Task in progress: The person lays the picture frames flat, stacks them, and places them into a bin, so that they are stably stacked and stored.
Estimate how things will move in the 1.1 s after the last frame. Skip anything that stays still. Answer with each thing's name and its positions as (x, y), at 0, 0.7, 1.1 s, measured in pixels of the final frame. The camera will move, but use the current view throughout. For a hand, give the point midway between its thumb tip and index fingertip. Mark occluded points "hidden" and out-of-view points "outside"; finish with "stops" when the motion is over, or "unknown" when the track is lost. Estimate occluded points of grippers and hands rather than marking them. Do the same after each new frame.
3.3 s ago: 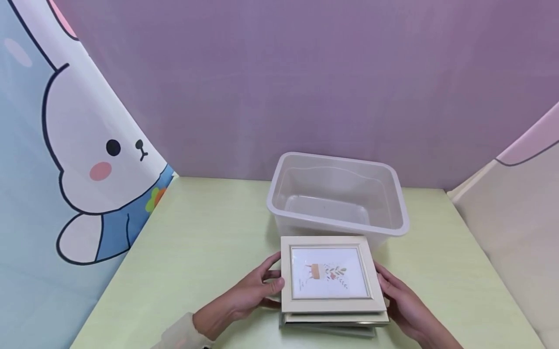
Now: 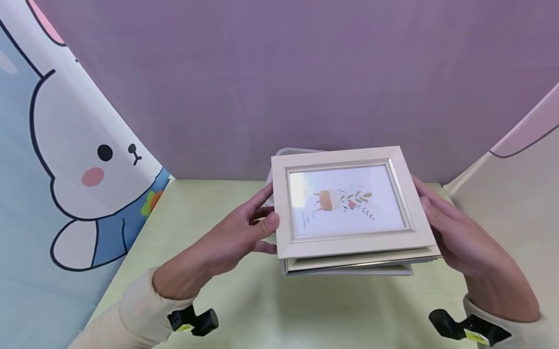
stack of picture frames: (349, 206) (347, 194) (345, 185)
left hand: (277, 194) (269, 177) (275, 164)
right hand: (412, 187) (416, 172) (409, 162)

